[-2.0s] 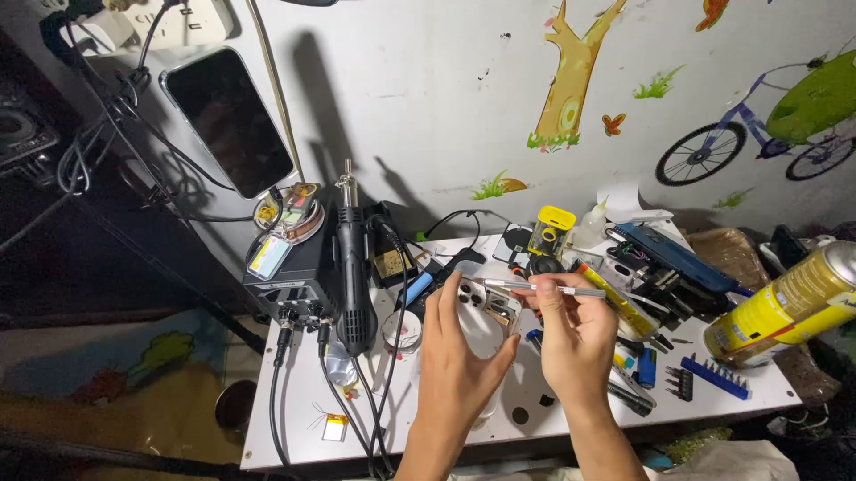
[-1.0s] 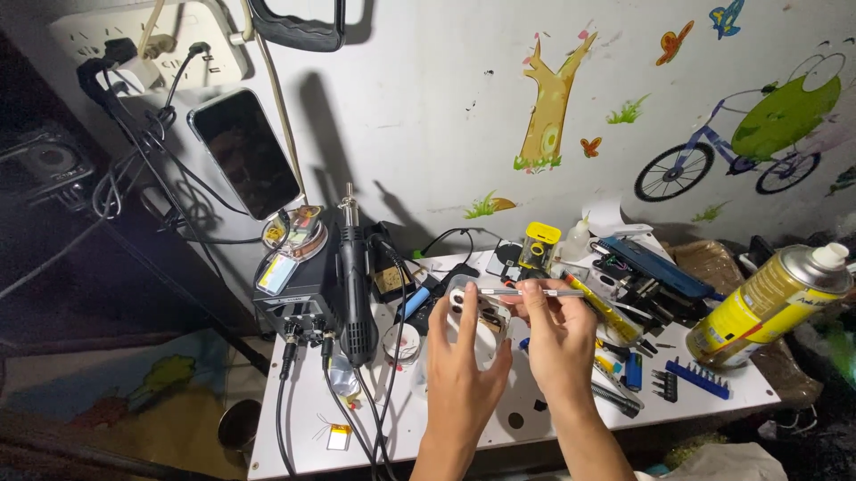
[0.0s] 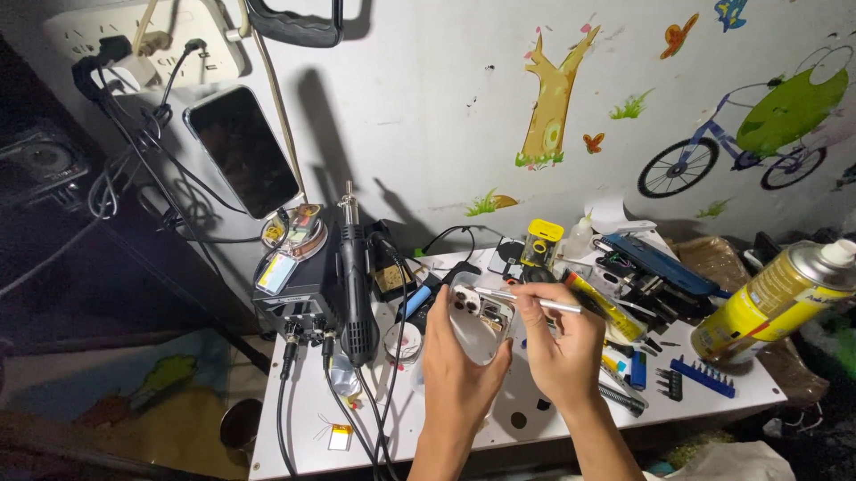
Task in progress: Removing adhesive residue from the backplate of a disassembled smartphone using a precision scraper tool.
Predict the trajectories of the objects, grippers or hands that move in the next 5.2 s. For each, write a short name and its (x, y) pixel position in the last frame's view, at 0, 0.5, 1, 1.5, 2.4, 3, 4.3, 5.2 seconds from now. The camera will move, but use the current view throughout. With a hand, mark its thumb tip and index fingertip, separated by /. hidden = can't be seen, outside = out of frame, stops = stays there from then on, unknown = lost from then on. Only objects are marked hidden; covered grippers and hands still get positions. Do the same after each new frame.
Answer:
white smartphone with broken back: (477, 334) (482, 328) (487, 327) (481, 326) (472, 322) (471, 320) (471, 320) (479, 317)
silver precision scraper knife: (530, 301) (545, 292) (541, 240) (557, 207) (576, 356) (565, 356) (557, 350) (563, 336)
left hand: (505, 339)/(445, 288) (507, 341)/(461, 283) (507, 339)/(474, 282) (506, 340)/(467, 284) (503, 337)/(447, 285) (502, 331)/(446, 288) (502, 331)/(443, 290) (507, 329)/(456, 289)
right hand: (522, 298)/(514, 294) (538, 289)/(531, 285) (547, 226)/(536, 239) (557, 189)/(553, 196) (550, 349)/(547, 342) (536, 347)/(537, 342) (533, 344)/(531, 336) (519, 331)/(534, 317)

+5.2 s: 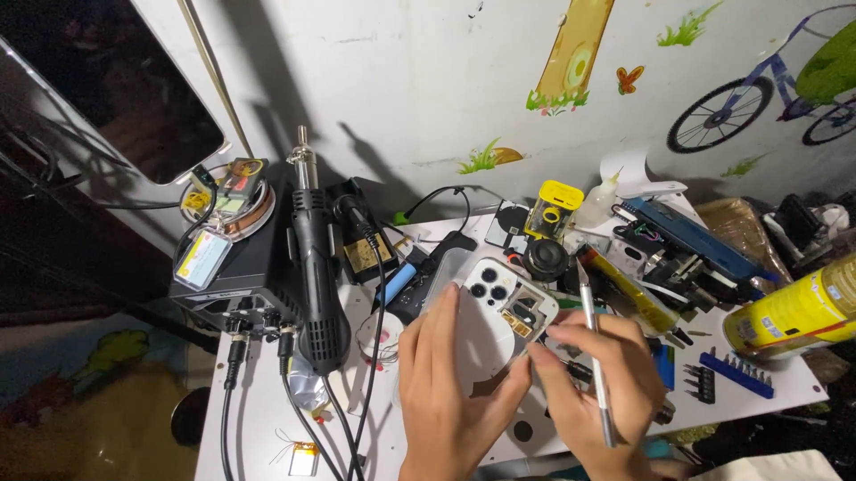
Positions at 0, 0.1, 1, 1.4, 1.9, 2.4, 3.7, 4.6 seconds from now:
white smartphone with broken back: (484, 331) (490, 333) (498, 340) (541, 311) (479, 313) (446, 325) (495, 348) (502, 349)
silver precision scraper knife: (595, 354) (597, 344) (618, 343) (694, 343) (620, 347) (602, 323) (586, 271) (539, 246)
left hand: (521, 346)/(453, 294) (520, 346)/(457, 298) (530, 350)/(469, 304) (425, 348)/(393, 285) (456, 349)/(432, 305) (425, 326)/(428, 316) (472, 341)/(472, 294) (542, 365)/(478, 314)
right hand: (534, 343)/(555, 327) (526, 337)/(564, 326) (539, 345)/(582, 327) (609, 320)/(660, 316) (548, 335)/(591, 322) (600, 325)/(589, 308) (558, 283)/(553, 291) (523, 264)/(516, 241)

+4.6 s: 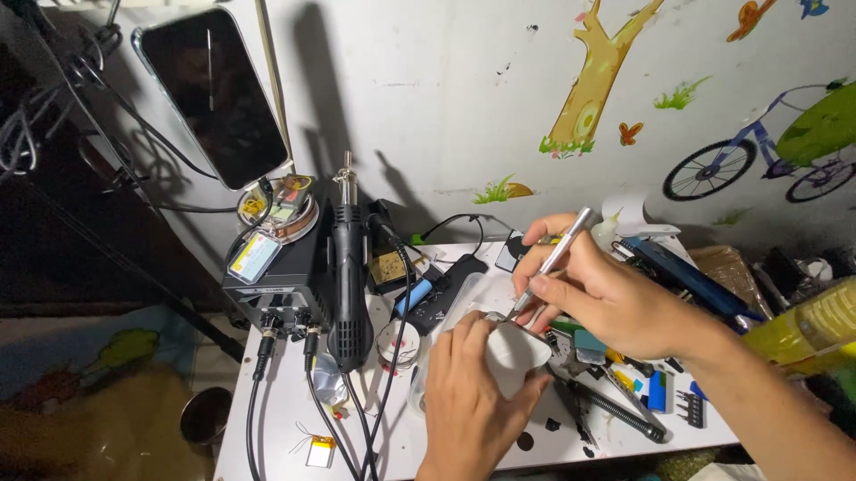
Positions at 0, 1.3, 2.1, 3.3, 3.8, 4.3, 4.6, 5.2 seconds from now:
silver precision scraper knife: (550, 265) (541, 273) (536, 270) (519, 252) (514, 247) (521, 245) (527, 248) (542, 268)
left hand: (546, 373)/(492, 322) (533, 369)/(465, 307) (530, 368)/(472, 319) (535, 372)/(484, 314) (540, 370)/(486, 311) (546, 374)/(502, 325) (542, 371)/(493, 315) (536, 373)/(475, 300)
right hand: (535, 279)/(529, 259) (525, 293)/(526, 275) (524, 287)/(516, 270) (512, 260)/(513, 271) (501, 254)/(511, 257) (508, 253)/(519, 254) (516, 258)/(521, 260) (529, 285)/(524, 287)

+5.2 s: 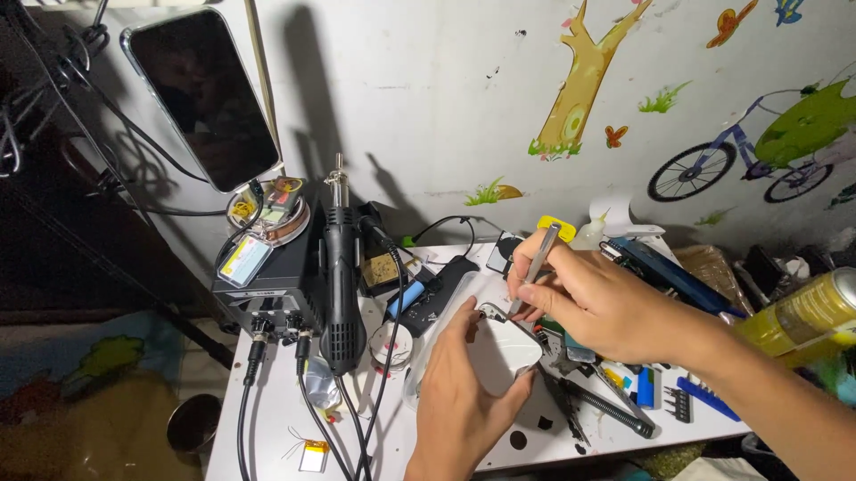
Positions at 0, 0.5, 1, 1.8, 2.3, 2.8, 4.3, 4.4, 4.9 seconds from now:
white smartphone with broken back: (502, 354) (501, 355) (502, 357) (499, 349) (496, 351) (493, 345) (484, 342) stops
silver precision scraper knife: (534, 270) (536, 259) (542, 262) (537, 258) (546, 273) (577, 363) (613, 387) (602, 357) (586, 340)
left hand: (529, 373)/(469, 302) (529, 370)/(485, 318) (527, 369)/(495, 319) (527, 364)/(495, 320) (526, 365)/(493, 320) (532, 355)/(471, 292) (443, 361)/(524, 384) (447, 352)/(524, 386) (450, 367)/(510, 384)
right hand: (522, 286)/(517, 289) (521, 275)/(525, 269) (531, 272)/(535, 270) (526, 266)/(527, 267) (528, 292)/(531, 285) (541, 354)/(561, 347) (629, 399)/(615, 382) (616, 389)/(611, 373) (599, 395)/(610, 383)

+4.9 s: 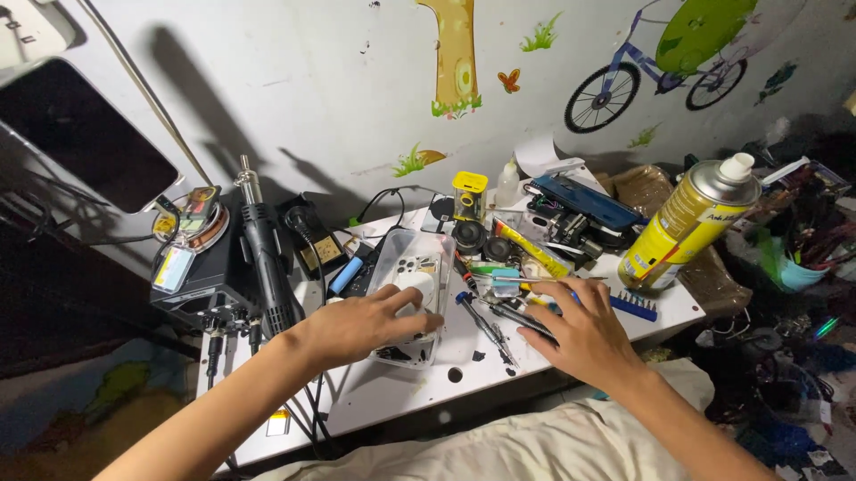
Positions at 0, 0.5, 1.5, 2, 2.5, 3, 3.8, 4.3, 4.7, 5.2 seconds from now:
black pen-shaped glass breaker tool: (524, 319) (521, 305) (403, 224) (396, 226) (405, 232) (397, 267) (434, 424) (458, 475) outside outside
small black conical tool tip: hidden hidden (399, 245) (394, 247) (401, 251) (366, 295) hidden hidden hidden hidden
left hand: (377, 327)/(430, 331) (369, 329)/(417, 316) (424, 316)/(385, 283) (427, 315)/(385, 282) (428, 318)/(386, 282) (384, 301)/(392, 276) (392, 445)/(393, 438) (400, 412)/(381, 414) (452, 474)/outside (477, 451)/outside
right hand: (522, 325)/(531, 313) (511, 309)/(515, 296) (401, 226)/(403, 218) (397, 231)/(398, 226) (407, 234)/(410, 232) (391, 269)/(394, 264) (432, 406)/(437, 403) unknown

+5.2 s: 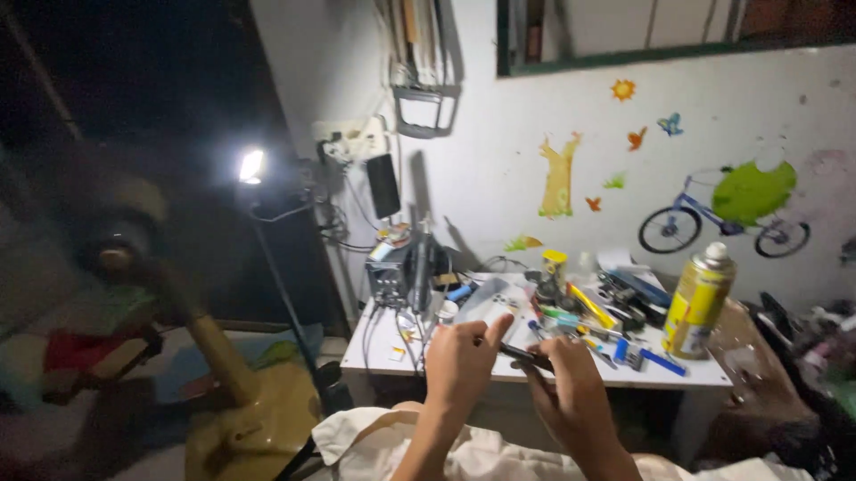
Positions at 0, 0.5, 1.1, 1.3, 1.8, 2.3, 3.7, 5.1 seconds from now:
black pen-shaped glass breaker tool: (522, 354) (533, 294) (501, 295) (498, 299) (491, 309) (486, 316) (483, 303) (519, 322)
left hand: (508, 319)/(479, 360) (532, 264)/(493, 296) (487, 267)/(469, 306) (485, 271)/(476, 312) (483, 281)/(486, 320) (475, 289)/(482, 323) (473, 308)/(489, 315) (494, 322)/(502, 312)
right hand: (527, 367)/(531, 361) (537, 302)/(534, 288) (510, 302)/(510, 291) (501, 305)/(504, 291) (500, 312)/(492, 297) (495, 316)/(488, 302) (486, 304)/(486, 280) (516, 337)/(515, 313)

